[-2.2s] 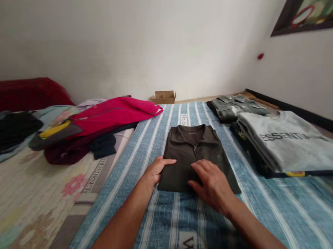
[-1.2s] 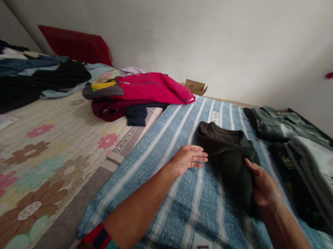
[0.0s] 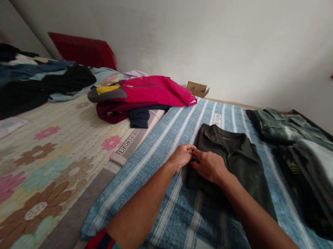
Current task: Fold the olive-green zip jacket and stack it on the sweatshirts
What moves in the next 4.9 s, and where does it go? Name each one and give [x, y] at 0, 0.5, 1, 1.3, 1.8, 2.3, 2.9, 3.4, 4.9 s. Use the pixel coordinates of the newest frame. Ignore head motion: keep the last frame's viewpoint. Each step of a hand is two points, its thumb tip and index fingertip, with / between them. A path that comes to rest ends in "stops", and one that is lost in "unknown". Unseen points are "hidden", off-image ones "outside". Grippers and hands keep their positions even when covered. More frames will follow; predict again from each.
olive-green zip jacket: [231, 172] [225, 172] [224, 171] [225, 171] [226, 172] [226, 171] [226, 169] [227, 170] [229, 172]
left hand: [194, 157]/[199, 151] [196, 162]/[200, 152] [199, 167]/[201, 160] [201, 167]/[200, 157] [203, 165]/[198, 148] [203, 164]/[198, 159] [207, 163]/[204, 156] [206, 162]/[204, 154] [204, 163]/[205, 156]
right hand: [192, 161]/[192, 155] [202, 158]/[208, 162] [211, 160]/[215, 162] [204, 162]/[202, 165] [204, 162]/[213, 170] [215, 163]/[215, 169] [217, 163]/[216, 169] [213, 160]/[215, 168] [206, 186]/[197, 166]

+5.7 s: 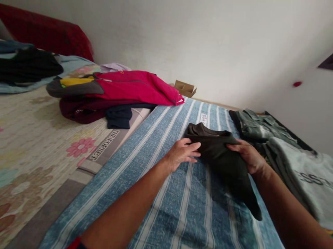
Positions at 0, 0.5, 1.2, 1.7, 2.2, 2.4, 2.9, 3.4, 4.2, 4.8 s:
olive-green zip jacket: [223, 158] [229, 152] [230, 151] [228, 143] [216, 138] [216, 138] [216, 138] [217, 137] [217, 140] [218, 140]
left hand: [201, 144]/[198, 143] [213, 140]/[209, 127] [214, 141]/[215, 135] [209, 134]/[208, 128] [205, 129]/[201, 125] [205, 129]/[201, 125] [204, 129]/[201, 124] [204, 128]/[200, 124] [204, 133]/[202, 126] [203, 131]/[202, 127]
right hand: [226, 146]/[218, 140] [230, 133]/[225, 134] [234, 135]/[226, 129] [247, 159]/[244, 155] [228, 143]/[231, 135] [229, 142]/[231, 136] [232, 146]/[237, 137] [239, 146]/[248, 141] [239, 145]/[247, 142] [238, 145]/[239, 142]

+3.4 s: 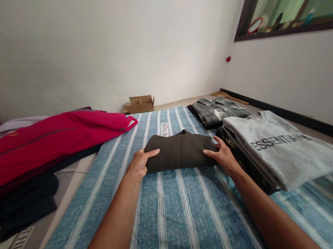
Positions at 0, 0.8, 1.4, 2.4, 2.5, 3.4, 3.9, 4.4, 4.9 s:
left hand: [161, 152]/[158, 147] [162, 159]/[160, 148] [162, 156]/[161, 149] [163, 162]/[161, 150] [162, 163]/[161, 150] [161, 161]/[161, 151] [162, 155]/[161, 148] [162, 147]/[160, 144] [162, 154]/[162, 146]
right hand: [203, 150]/[212, 136] [204, 147]/[211, 137] [204, 145]/[205, 140] [207, 149]/[206, 142] [208, 149]/[206, 141] [208, 150]/[208, 143] [207, 145]/[206, 138] [204, 138]/[203, 133] [204, 139]/[204, 134]

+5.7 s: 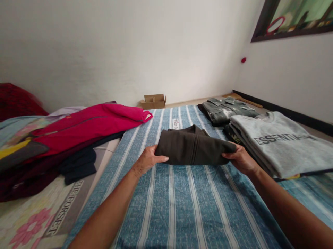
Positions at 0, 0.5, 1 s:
olive-green zip jacket: [194, 147] [193, 173] [192, 174]
left hand: [168, 159]/[169, 150] [163, 182]/[165, 179] [170, 182]/[169, 179]
right hand: [223, 156]/[222, 149] [231, 190]/[225, 188] [233, 191]/[226, 188]

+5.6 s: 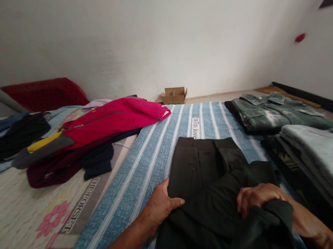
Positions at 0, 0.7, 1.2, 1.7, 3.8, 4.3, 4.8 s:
olive-green zip jacket: [219, 197] [220, 196] [220, 190] [219, 185] [209, 191] stops
left hand: [185, 202]/[185, 178] [201, 166]/[191, 163] [191, 163]/[191, 166] [182, 169]/[180, 170] [175, 201]/[170, 200] [176, 203]/[176, 199] [182, 203]/[184, 194]
right hand: [293, 247]/[260, 228] [273, 244]/[258, 221] [270, 237]/[257, 219] [265, 246]/[246, 223] [186, 195]/[185, 197] [188, 193]/[187, 198] [189, 193]/[192, 198]

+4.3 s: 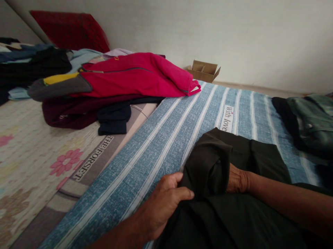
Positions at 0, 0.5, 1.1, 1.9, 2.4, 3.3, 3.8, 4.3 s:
left hand: [195, 197]/[194, 192] [204, 200]/[203, 189] [200, 201]/[202, 189] [199, 198]/[200, 192] [204, 207]/[206, 186] [201, 202]/[201, 182] [202, 203]/[202, 182] [204, 209]/[204, 184]
right hand: [205, 187]/[199, 189] [207, 187]/[206, 191] [203, 186]/[201, 179] [206, 186]/[199, 175] [206, 182]/[205, 180] [207, 161]/[205, 161] [222, 131]/[222, 129] [215, 148]/[209, 144]

